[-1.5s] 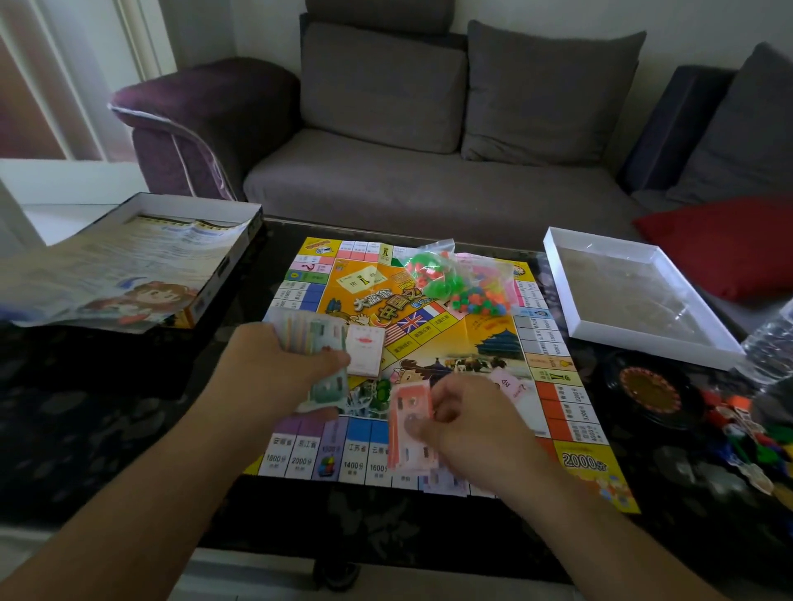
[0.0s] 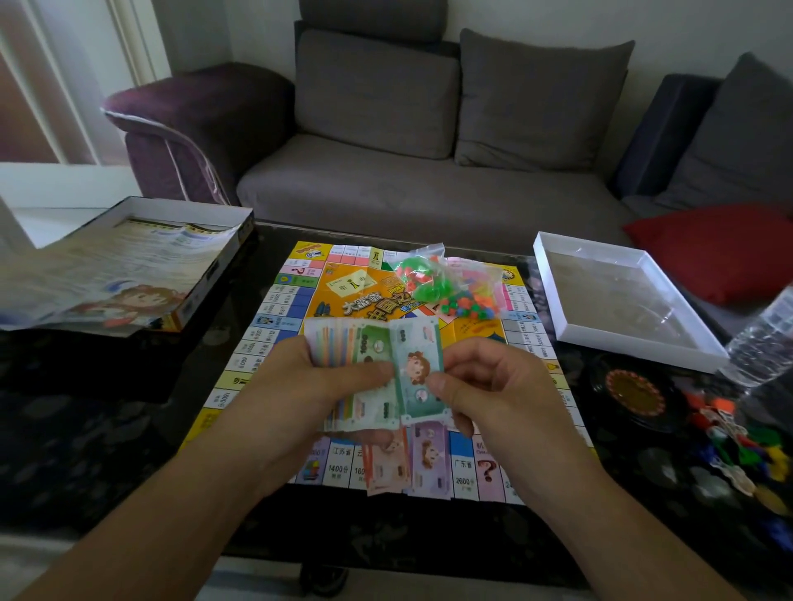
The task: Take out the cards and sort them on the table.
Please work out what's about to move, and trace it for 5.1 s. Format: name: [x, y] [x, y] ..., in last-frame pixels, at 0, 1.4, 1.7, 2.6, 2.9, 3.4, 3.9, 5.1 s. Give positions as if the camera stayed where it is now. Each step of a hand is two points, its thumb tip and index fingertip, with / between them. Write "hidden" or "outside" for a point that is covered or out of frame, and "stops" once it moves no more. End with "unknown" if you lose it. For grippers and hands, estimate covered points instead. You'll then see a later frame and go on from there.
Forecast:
stack of multicolored play money: [353, 372] [321, 366] [307, 354] [275, 363] [263, 364] [261, 370] [198, 338] [304, 368]
teal play banknotes: [419, 368] [342, 454] stops
green play banknotes: [375, 372] [369, 361] [417, 356] [284, 453] stops
orange play banknotes: hidden hidden [323, 355] [301, 364] [313, 368] [323, 375] [242, 423] [240, 444]
blue play banknotes: hidden hidden hidden hidden hidden hidden [207, 342] [352, 375]
left hand: [390, 371]/[395, 353] [378, 354]/[388, 342] [332, 346]/[339, 335] [310, 348]/[320, 342] [295, 361]/[308, 345] [305, 364]/[307, 350] [231, 333]/[218, 323] [335, 356]/[342, 345]
right hand: [431, 381]/[437, 376] [370, 372]/[377, 364] [416, 366]/[422, 390] [324, 370]/[334, 382] [333, 373]/[340, 372] [331, 377]/[329, 387] [260, 417]/[258, 432] [356, 363]/[344, 348]

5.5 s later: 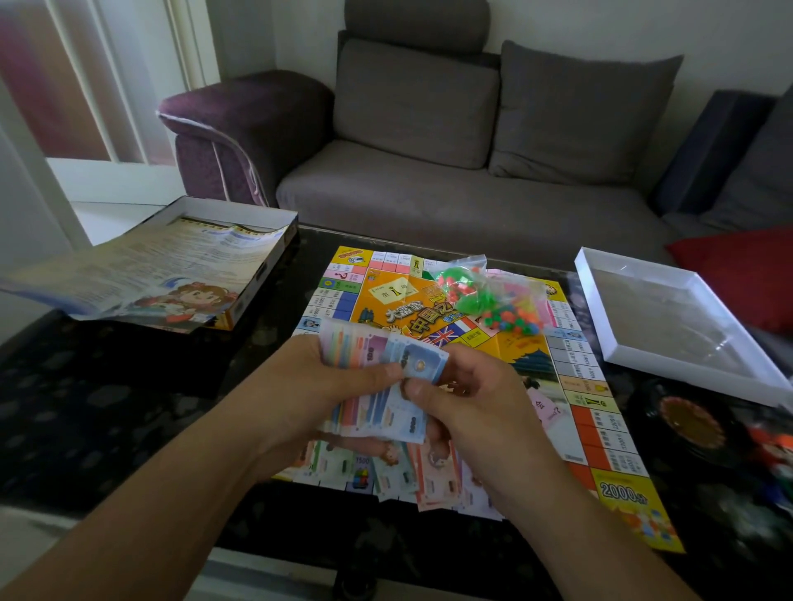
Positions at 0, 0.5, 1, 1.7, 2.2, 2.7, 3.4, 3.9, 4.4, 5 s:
stack of multicolored play money: [369, 384] [333, 366] [240, 316] [321, 344] [407, 367] [458, 379] [478, 401] [418, 365] [394, 356] [452, 393]
blue play banknotes: [413, 390] [395, 384] [249, 420] [260, 428] stops
purple play banknotes: hidden [353, 366] [256, 315] [341, 347] [510, 359] [481, 479] stops
red play banknotes: hidden hidden hidden hidden [441, 375] [509, 388] [559, 413] [532, 414] [439, 463] [462, 484]
teal play banknotes: hidden hidden hidden hidden hidden hidden hidden [435, 367] [412, 357] [485, 396]
left hand: [404, 375]/[404, 364] [366, 370]/[366, 362] [270, 313]/[263, 305] [357, 338]/[361, 329] [440, 361]/[442, 349] [493, 374]/[487, 360] [516, 403]/[518, 390] [457, 365]/[447, 354] [428, 351]/[421, 342] [495, 385]/[499, 377]
right hand: [409, 380]/[407, 367] [411, 381]/[406, 388] [275, 405]/[281, 412] [380, 376]/[378, 352] [517, 374]/[520, 377] [496, 448]/[537, 485] [530, 404]/[530, 406] [517, 408]/[520, 413] [432, 453]/[443, 442] [488, 387]/[493, 396]

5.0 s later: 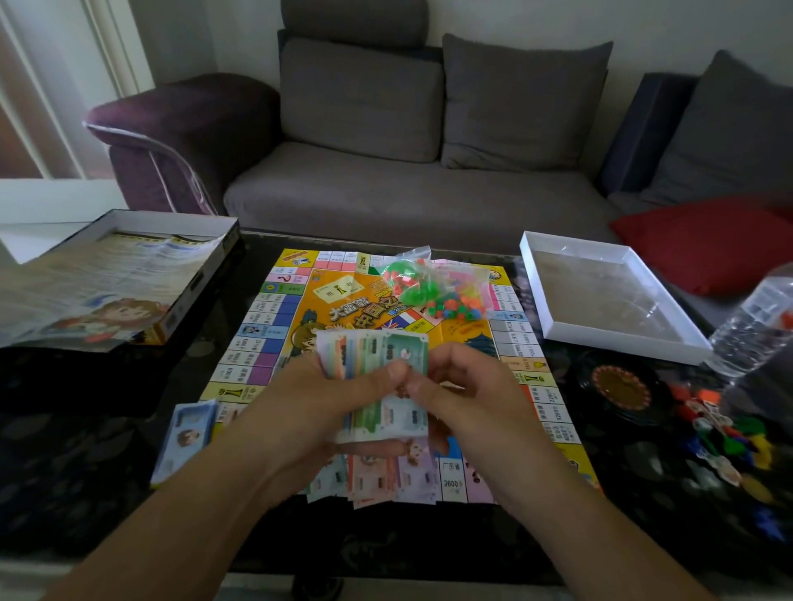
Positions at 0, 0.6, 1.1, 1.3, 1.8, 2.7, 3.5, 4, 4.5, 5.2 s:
stack of multicolored play money: [369, 384] [290, 343] [310, 354] [342, 377] [329, 367] [234, 324] [243, 327] [251, 335] [338, 369] [311, 357]
teal play banknotes: [405, 384] [349, 435] [313, 465] stops
green play banknotes: hidden [311, 343] [334, 354] [382, 382] [395, 382] [272, 457] stops
orange play banknotes: hidden hidden hidden hidden [347, 370] [250, 324] [260, 329] [271, 335] [377, 367] [386, 364]
left hand: [405, 372]/[414, 363] [316, 332]/[320, 323] [343, 343]/[346, 331] [385, 367]/[393, 360] [352, 365]/[354, 352] [258, 320]/[253, 310] [270, 323]/[270, 315] [284, 328]/[286, 317] [363, 356]/[377, 346] [342, 351]/[346, 344]
right hand: [405, 375]/[414, 383] [347, 422]/[368, 400] [371, 411]/[360, 394] [390, 368]/[405, 378] [404, 367]/[429, 348] [284, 446]/[293, 416] [261, 525]/[246, 438] [298, 488]/[280, 422] [384, 360]/[386, 362] [400, 361]/[400, 374]

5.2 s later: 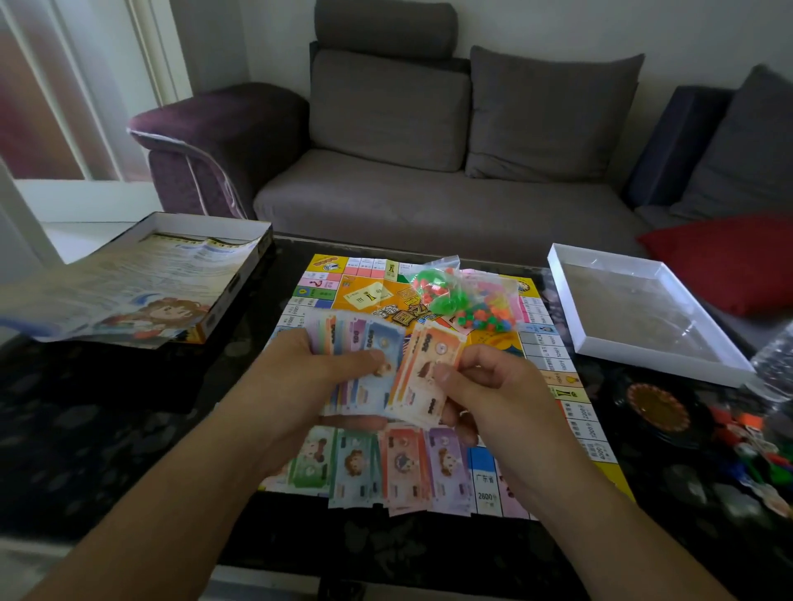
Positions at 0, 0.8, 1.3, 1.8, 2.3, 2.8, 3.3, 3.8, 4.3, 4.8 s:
stack of multicolored play money: [354, 363] [271, 320] [368, 379] [349, 367] [210, 319] [303, 337] [374, 364] [400, 388] [378, 371] [415, 404]
orange play banknotes: [426, 373] [270, 453] stops
blue play banknotes: [378, 368] [275, 323] [403, 386] [415, 389] [205, 434] [225, 432] stops
purple play banknotes: hidden hidden hidden [369, 373] [226, 315] [320, 343] [459, 370] [472, 392] [457, 457] [454, 486]
red play banknotes: hidden hidden hidden hidden hidden hidden [400, 367] [429, 394] [406, 374] [463, 410]
left hand: [386, 358]/[388, 352] [299, 314]/[288, 304] [410, 372]/[416, 356] [379, 367]/[379, 360] [235, 315]/[233, 300] [329, 338]/[334, 324] [407, 364]/[412, 348] [438, 393]/[441, 380] [406, 373]/[403, 364] [457, 408]/[459, 390]
right hand: [439, 371]/[439, 384] [304, 414]/[314, 411] [425, 372]/[430, 389] [432, 373]/[452, 362] [229, 421]/[230, 412] [376, 401]/[364, 380] [468, 368]/[466, 379] [479, 391]/[476, 399] [470, 441]/[478, 472] [461, 396]/[452, 398]

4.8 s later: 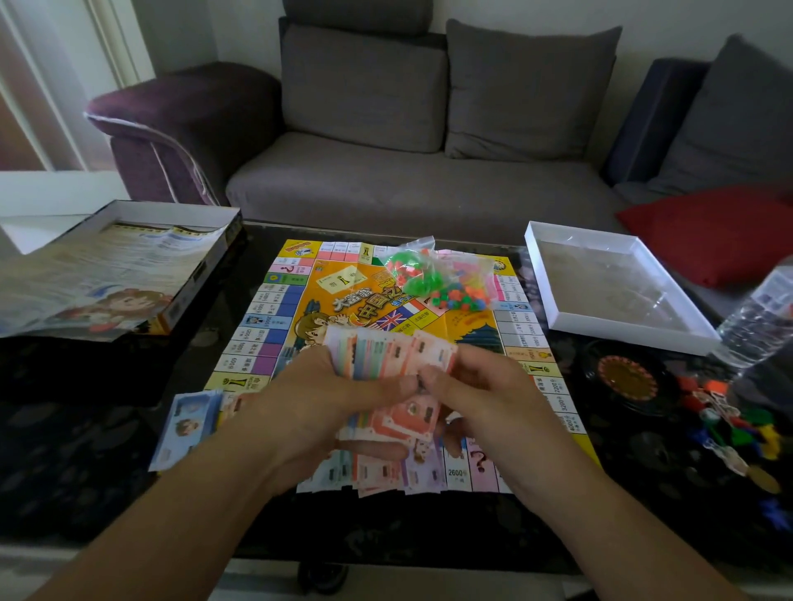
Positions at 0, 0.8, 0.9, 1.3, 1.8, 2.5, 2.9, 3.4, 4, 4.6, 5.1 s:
stack of multicolored play money: [378, 384] [322, 353] [309, 346] [319, 352] [355, 373] [282, 338] [316, 355] [327, 361] [236, 314] [298, 339] [325, 354]
red play banknotes: [419, 387] [424, 392] [412, 410] [370, 449] [369, 462] stops
teal play banknotes: hidden [341, 356] [331, 350] [341, 356] [386, 382] [326, 440] [315, 458] stops
green play banknotes: hidden hidden hidden hidden hidden [302, 340] [337, 357] [383, 372] [298, 424] [275, 450] [275, 450]
orange play banknotes: hidden hidden hidden hidden hidden hidden hidden [344, 363] [251, 317] [314, 342] [380, 353]
left hand: [418, 386]/[422, 368] [353, 354]/[353, 343] [344, 346]/[344, 333] [352, 350]/[352, 335] [391, 373]/[398, 357] [312, 334]/[317, 318] [351, 354]/[354, 336] [362, 360]/[371, 343] [266, 308]/[259, 303] [328, 338]/[333, 322] [365, 352]/[372, 330]
right hand: [425, 374]/[416, 377] [428, 387]/[427, 388] [414, 399]/[416, 401] [365, 442]/[382, 409] [404, 377]/[408, 385] [335, 415]/[355, 454] [366, 377]/[367, 384] [400, 364]/[397, 373] [309, 399]/[318, 387] [353, 372]/[348, 371] [395, 347]/[399, 360]

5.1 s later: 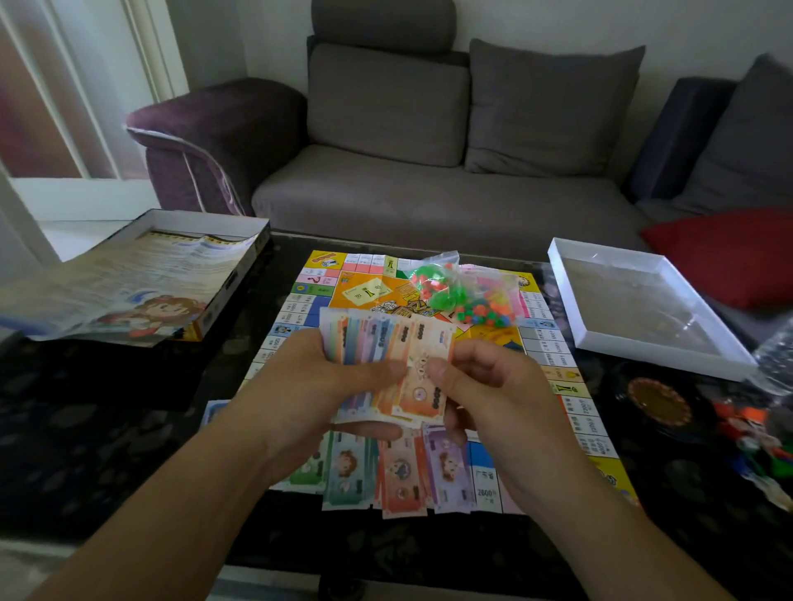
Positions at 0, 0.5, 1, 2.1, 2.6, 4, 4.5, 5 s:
stack of multicolored play money: [364, 368] [356, 367] [357, 369] [293, 325] [369, 371] [256, 324] [379, 378] [379, 367]
orange play banknotes: [421, 369] [422, 369] [415, 373] [255, 437] [255, 437] [255, 437] hidden hidden
blue play banknotes: hidden [382, 366] [373, 371] [319, 325] [437, 379] [216, 419] stops
purple play banknotes: hidden hidden hidden hidden [389, 372] [277, 322] [425, 383] [504, 421]
left hand: [405, 367]/[411, 346] [399, 364]/[404, 344] [386, 371]/[397, 357] [309, 325]/[311, 309] [405, 362]/[416, 346] [283, 323]/[289, 307] [420, 374]/[427, 362] [411, 358]/[414, 350]
right hand: [432, 363]/[435, 377] [431, 364]/[435, 383] [427, 369]/[431, 383] [367, 411]/[350, 391] [440, 363]/[435, 364] [330, 415]/[307, 403] [442, 366]/[441, 385] [505, 404]/[486, 400]

